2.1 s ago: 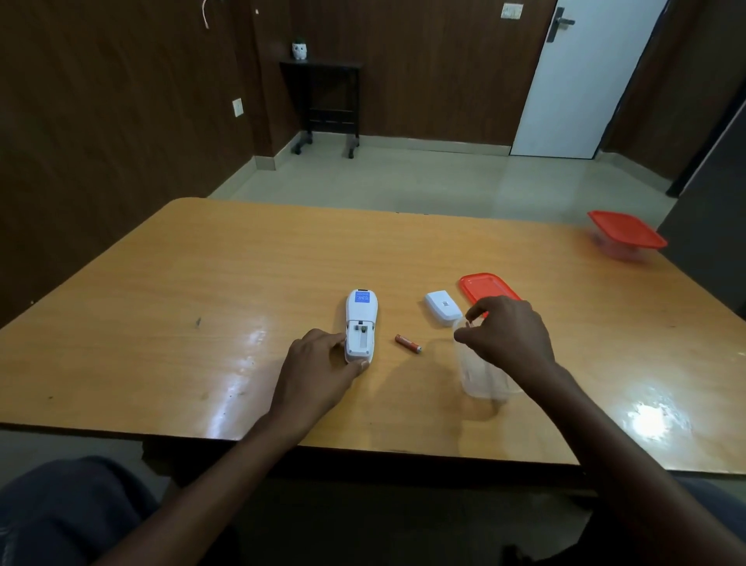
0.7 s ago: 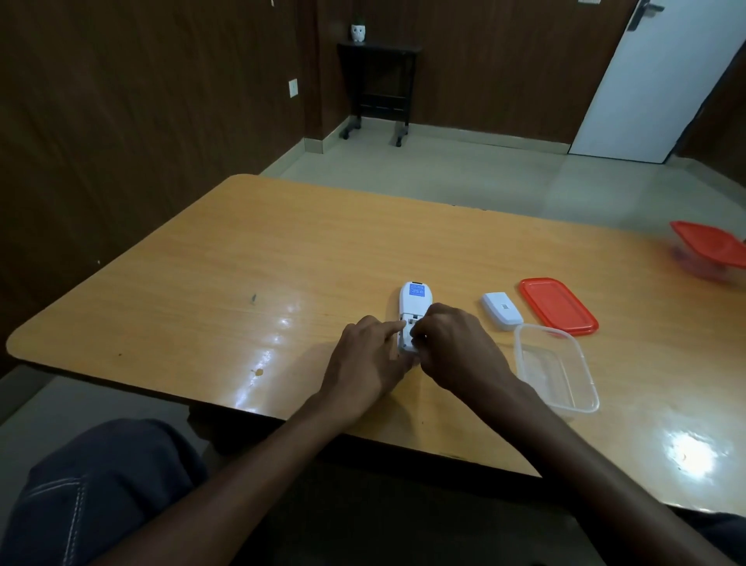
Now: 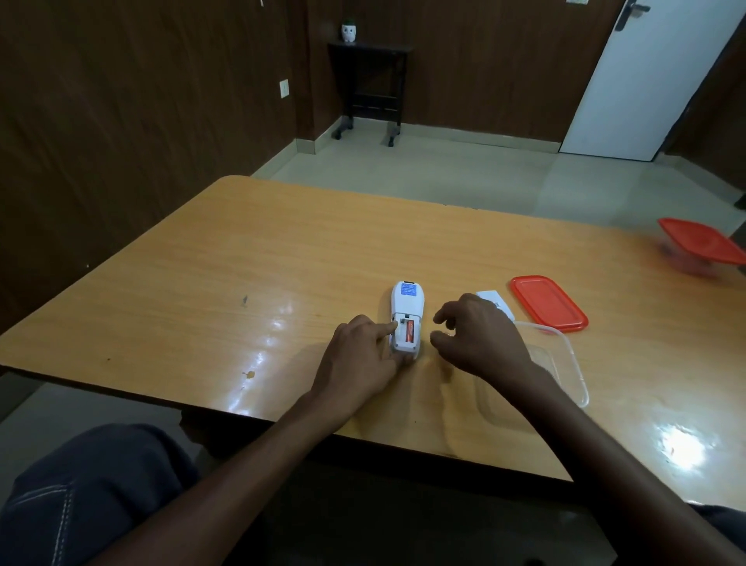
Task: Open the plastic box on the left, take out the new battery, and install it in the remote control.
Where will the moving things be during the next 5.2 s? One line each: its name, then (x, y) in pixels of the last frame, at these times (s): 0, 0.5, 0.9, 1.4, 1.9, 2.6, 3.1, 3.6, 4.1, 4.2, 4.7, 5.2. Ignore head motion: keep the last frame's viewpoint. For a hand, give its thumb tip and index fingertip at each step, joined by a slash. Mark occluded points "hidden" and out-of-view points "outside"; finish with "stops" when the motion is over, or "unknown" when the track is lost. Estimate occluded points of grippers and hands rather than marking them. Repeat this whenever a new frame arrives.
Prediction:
white remote control: (407, 317) (407, 318) (406, 317) (405, 317) (407, 317) (408, 318) (404, 316) (394, 315) (417, 298) (431, 307) (450, 326) (438, 310)
white battery cover: (495, 303) (495, 303) (495, 303) (495, 303) (495, 303) (447, 314) (405, 332) (404, 332) (416, 326) (426, 338) (441, 357) (432, 346)
left hand: (412, 346)/(394, 309) (412, 344)/(395, 311) (412, 343)/(394, 311) (407, 342)/(394, 311) (410, 343)/(395, 313) (412, 349)/(399, 313) (374, 336)/(382, 307) (392, 317)/(404, 322) (404, 318)/(405, 290) (415, 326)/(416, 295) (432, 340)/(436, 312) (422, 315)/(434, 294)
right hand: (438, 330)/(436, 319) (430, 310)/(425, 303) (417, 326)/(412, 309) (411, 326)/(400, 304) (431, 329)/(410, 310) (448, 327)/(453, 317) (397, 345)/(410, 328) (387, 339)/(398, 319) (408, 361)/(421, 280) (416, 376)/(437, 264) (431, 401)/(434, 277) (425, 384)/(446, 254)

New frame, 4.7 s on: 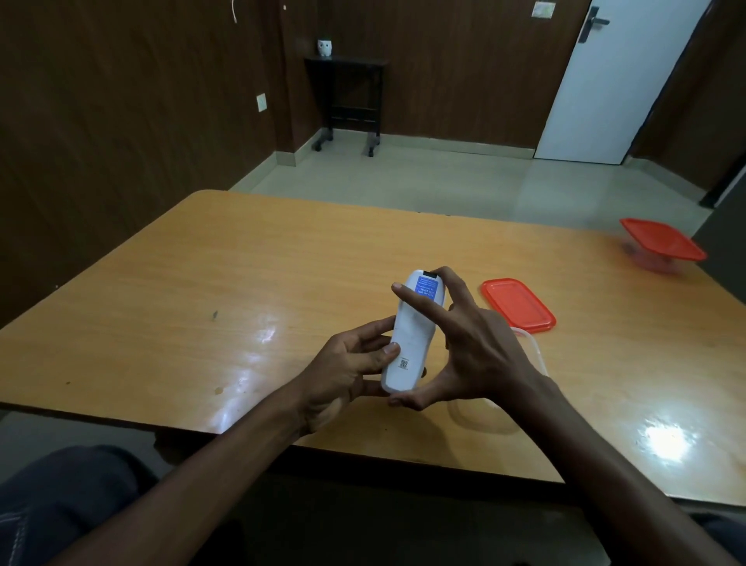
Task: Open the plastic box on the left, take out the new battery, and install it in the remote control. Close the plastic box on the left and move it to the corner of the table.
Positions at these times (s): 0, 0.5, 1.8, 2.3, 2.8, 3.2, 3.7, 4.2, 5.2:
white remote control: (413, 331) (400, 317) (392, 314) (423, 306) (452, 283) (452, 279) (461, 280) stops
red plastic lid: (518, 305) (518, 305) (518, 305) (518, 305) (518, 305) (518, 305) (517, 302) (533, 308) (484, 350)
clear plastic box: (521, 362) (521, 362) (521, 362) (521, 362) (521, 362) (521, 362) (521, 362) (521, 362) (474, 369)
left hand: (397, 347)/(402, 318) (386, 322)/(399, 301) (380, 331)/(370, 282) (385, 340)/(392, 310) (385, 352)/(383, 335) (385, 351)/(383, 334) (404, 350)/(400, 335) (460, 354)/(459, 319) (441, 347)/(439, 328)
right hand: (396, 408)/(397, 285) (389, 391)/(407, 261) (402, 360)/(410, 266) (404, 329)/(428, 296) (436, 291)/(460, 277) (436, 277)/(465, 272) (493, 309)/(527, 305) (529, 297)/(522, 309) (505, 352)/(513, 325)

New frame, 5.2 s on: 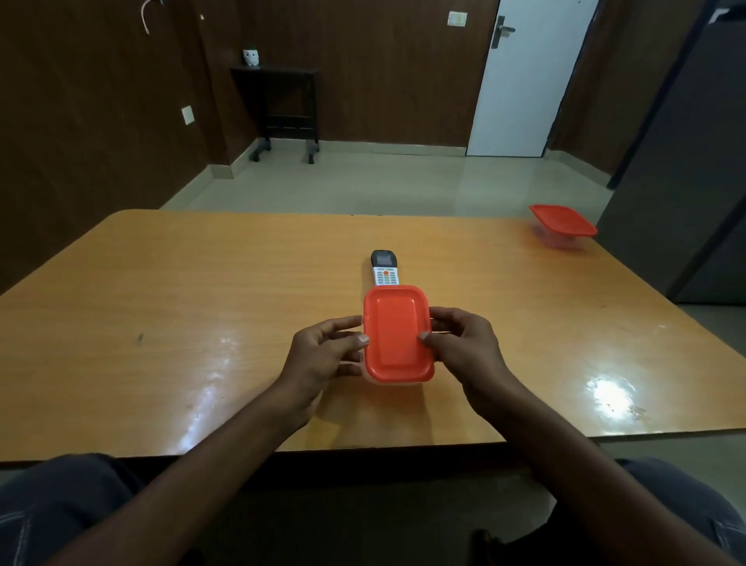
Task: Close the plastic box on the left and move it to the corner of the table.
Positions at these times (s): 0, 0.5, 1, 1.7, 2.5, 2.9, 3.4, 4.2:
red plastic lid: (397, 334) (379, 339) (353, 347) (360, 332) (342, 295) (335, 334) (300, 355) outside
clear plastic box: (397, 354) (383, 350) (364, 351) (370, 338) (353, 303) (348, 339) (320, 358) (28, 375)
left hand: (366, 338)/(364, 321) (346, 345)/(351, 318) (340, 321)/(331, 302) (344, 351)/(332, 332) (342, 320)/(329, 314) (303, 303)/(303, 301) (280, 314)/(278, 303) outside
right hand: (424, 335)/(431, 309) (408, 351)/(413, 323) (387, 362)/(400, 333) (396, 322)/(408, 310) (385, 323)/(390, 320) (392, 326)/(394, 312) (364, 348)/(369, 345) (52, 368)/(56, 372)

